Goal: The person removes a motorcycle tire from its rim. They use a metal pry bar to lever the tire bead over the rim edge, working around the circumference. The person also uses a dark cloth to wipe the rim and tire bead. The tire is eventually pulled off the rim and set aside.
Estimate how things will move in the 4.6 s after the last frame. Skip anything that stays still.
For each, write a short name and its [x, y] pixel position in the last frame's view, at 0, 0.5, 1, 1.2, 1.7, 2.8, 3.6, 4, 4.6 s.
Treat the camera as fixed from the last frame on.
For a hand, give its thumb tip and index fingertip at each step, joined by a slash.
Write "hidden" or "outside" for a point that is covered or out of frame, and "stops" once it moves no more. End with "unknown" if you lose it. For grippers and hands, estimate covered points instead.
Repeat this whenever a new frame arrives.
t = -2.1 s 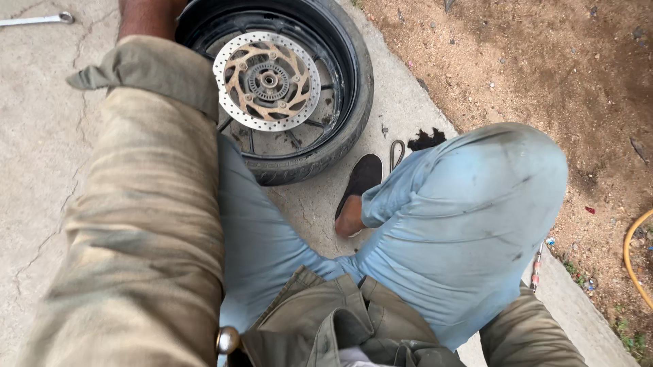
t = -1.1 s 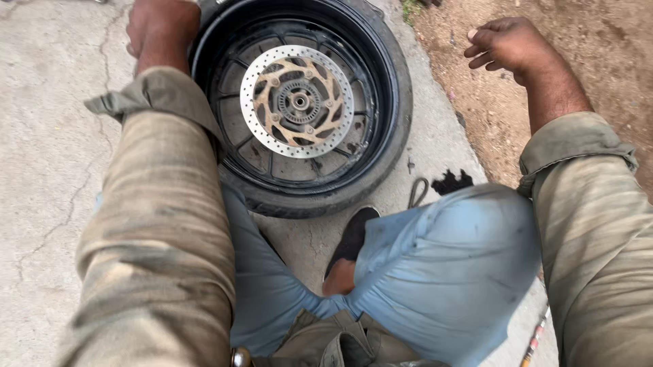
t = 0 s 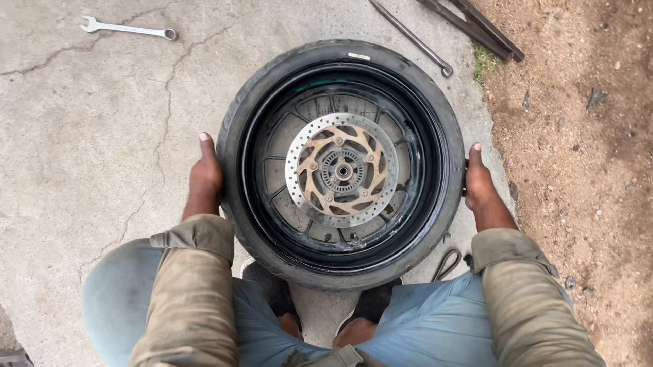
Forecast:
motorcycle wheel with tire and brake disc: [343, 168] [339, 179] [338, 181] [340, 179] [337, 178] [335, 164] [341, 179] [334, 189] [329, 189]
left hand: [199, 134]/[208, 161] [206, 138]/[211, 168] [261, 172]/[200, 155] [260, 184]/[197, 169] [259, 179]/[209, 172] [262, 145]/[226, 137] [220, 150]/[220, 176] [196, 249]/[227, 258] [200, 249]/[227, 255]
right hand: [476, 147]/[453, 159] [473, 161]/[450, 169] [467, 159]/[446, 168] [466, 157]/[449, 167] [468, 164]/[454, 178] [461, 175]/[450, 191] [477, 171]/[461, 190] [476, 189]/[457, 200] [462, 189]/[452, 197]

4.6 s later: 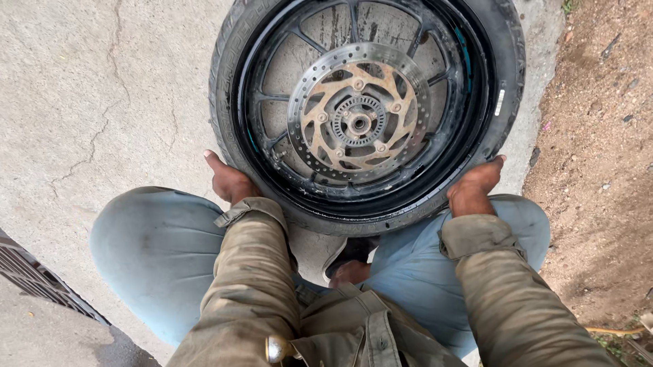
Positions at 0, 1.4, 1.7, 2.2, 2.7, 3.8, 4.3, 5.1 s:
motorcycle wheel with tire and brake disc: [361, 116] [379, 127] [375, 130] [376, 113] [378, 98] [370, 113] [373, 107] [381, 83]
left hand: [205, 151]/[232, 159] [212, 144]/[234, 150] [211, 130]/[231, 143] [219, 120]/[235, 128] [222, 109]/[238, 111] [206, 109]/[228, 123] [189, 86]/[214, 123] [189, 65]/[214, 95]
right hand: [505, 157]/[486, 158] [538, 136]/[500, 143] [525, 150]/[502, 151] [524, 146]/[502, 151] [518, 136]/[496, 135] [531, 135]/[508, 140] [532, 128]/[510, 136] [543, 115]/[524, 126]

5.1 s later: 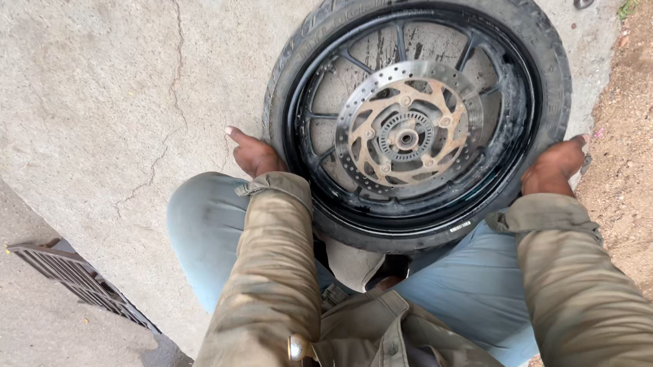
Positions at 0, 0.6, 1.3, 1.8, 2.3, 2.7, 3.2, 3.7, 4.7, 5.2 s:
motorcycle wheel with tire and brake disc: [409, 129] [402, 138] [410, 143] [412, 135] [392, 130] [401, 114] [420, 117] [413, 85] [414, 71] [426, 115]
metal pry bar: [583, 3] [583, 3] [583, 3] [583, 3] [583, 3] [583, 3] [583, 3] outside outside [458, 80]
left hand: [226, 130]/[248, 147] [244, 171]/[262, 189] [255, 174]/[276, 183] [238, 169]/[258, 174] [234, 162]/[259, 166] [237, 148]/[260, 158] [374, 102]/[332, 71] [468, 83]/[442, 25] [481, 62]/[445, 9] [454, 67]/[455, 61]
right hand: [586, 138]/[565, 144] [575, 148]/[549, 149] [577, 160]/[559, 161] [570, 167]/[541, 149] [548, 142]/[524, 144] [556, 126]/[529, 130] [625, 87]/[596, 92] outside outside [457, 146]/[453, 146]

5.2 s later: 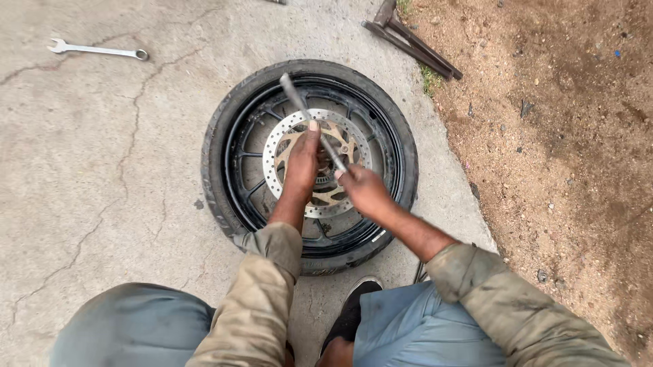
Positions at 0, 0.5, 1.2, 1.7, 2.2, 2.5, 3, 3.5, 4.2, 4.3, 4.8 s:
motorcycle wheel with tire and brake disc: [313, 164] [315, 179] [319, 177] [324, 181] [325, 180] [329, 178] [331, 180] [326, 170] [324, 178] [324, 174] [326, 181]
metal pry bar: [317, 131] [297, 291] [272, 281] [273, 276] [269, 297] [196, 257] [162, 215] [146, 156] [154, 54] [190, 46] [243, 88]
left hand: [314, 126]/[323, 134] [223, 192]/[186, 207] [248, 222]/[205, 230] [253, 221]/[207, 225] [247, 224]/[209, 226] [239, 220]/[208, 227] [203, 209]/[201, 224] [190, 198]/[198, 220] [181, 197]/[193, 217] [178, 197]/[190, 217] [177, 199]/[184, 223]
right hand: [337, 175]/[339, 181] [340, 208]/[346, 211] [314, 220]/[320, 213] [315, 216]/[318, 212] [309, 219]/[302, 201] [179, 262]/[174, 251] [86, 255]/[84, 248] [64, 135]/[77, 127] [370, 97]/[345, 122] [396, 112]/[370, 130] [386, 138]/[370, 154]

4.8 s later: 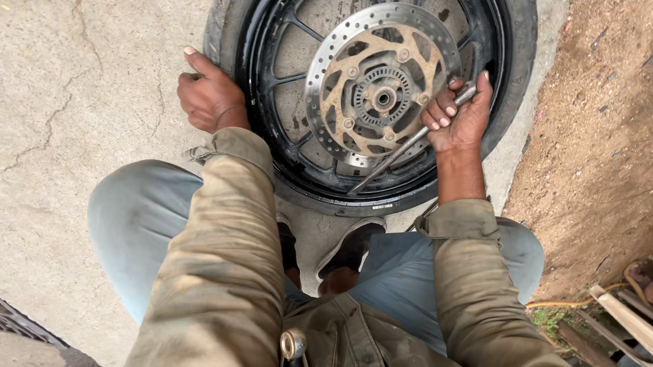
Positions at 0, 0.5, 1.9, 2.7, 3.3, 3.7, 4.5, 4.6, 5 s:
motorcycle wheel with tire and brake disc: [381, 92] [378, 91] [382, 96] [384, 94] [381, 88] [379, 84] [382, 70] [382, 83] [397, 101]
metal pry bar: [415, 139] [387, 224] [339, 248] [356, 236] [435, 151] [437, 159] [403, 255] [399, 269] [334, 255]
left hand: [186, 47]/[191, 75] [185, 51]/[197, 78] [194, 10]/[186, 30] [196, 82]/[208, 109] [192, 72]/[204, 101] [192, 74]/[201, 101] [190, 62]/[197, 88] [188, 50]/[185, 77] [215, 136]/[226, 162]
right hand: [491, 76]/[456, 90] [435, 234]/[418, 253] [344, 284]/[349, 249] [380, 266]/[377, 244] [429, 161]/[459, 154] [453, 161]/[486, 162] [418, 311]/[424, 278] [413, 320]/[416, 280] [356, 311]/[360, 273]

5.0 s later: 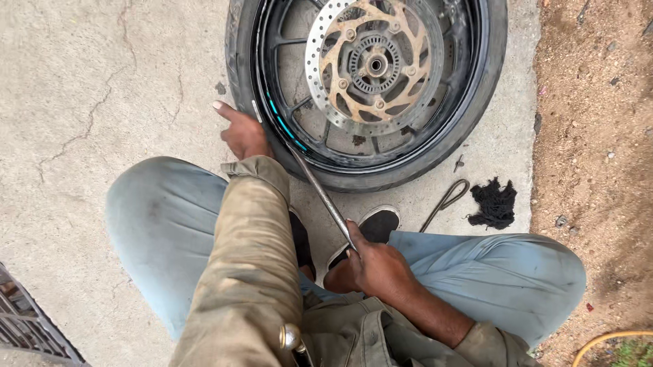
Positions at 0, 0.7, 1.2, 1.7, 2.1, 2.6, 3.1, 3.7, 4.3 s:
motorcycle wheel with tire and brake disc: [373, 65] [376, 66] [372, 62] [368, 61] [368, 61] [361, 70] [370, 72] stops
metal pry bar: [326, 204] [390, 146] [389, 112] [392, 138] [364, 204] [342, 226] [294, 182] [355, 129] [368, 124]
left hand: [212, 103]/[225, 137] [215, 84]/[232, 118] [211, 74]/[232, 107] [210, 76]/[229, 108] [217, 89]/[235, 118] [210, 65]/[225, 91] [218, 58]/[227, 89] [223, 63]/[229, 92] [218, 58]/[226, 87]
right hand: [352, 257]/[353, 220] [422, 152]/[435, 146] [404, 105]/[419, 91] [411, 148]/[420, 152] [375, 234]/[375, 233] [346, 256]/[341, 231] [295, 215]/[293, 191] [380, 167]/[383, 153] [397, 127]/[416, 121]

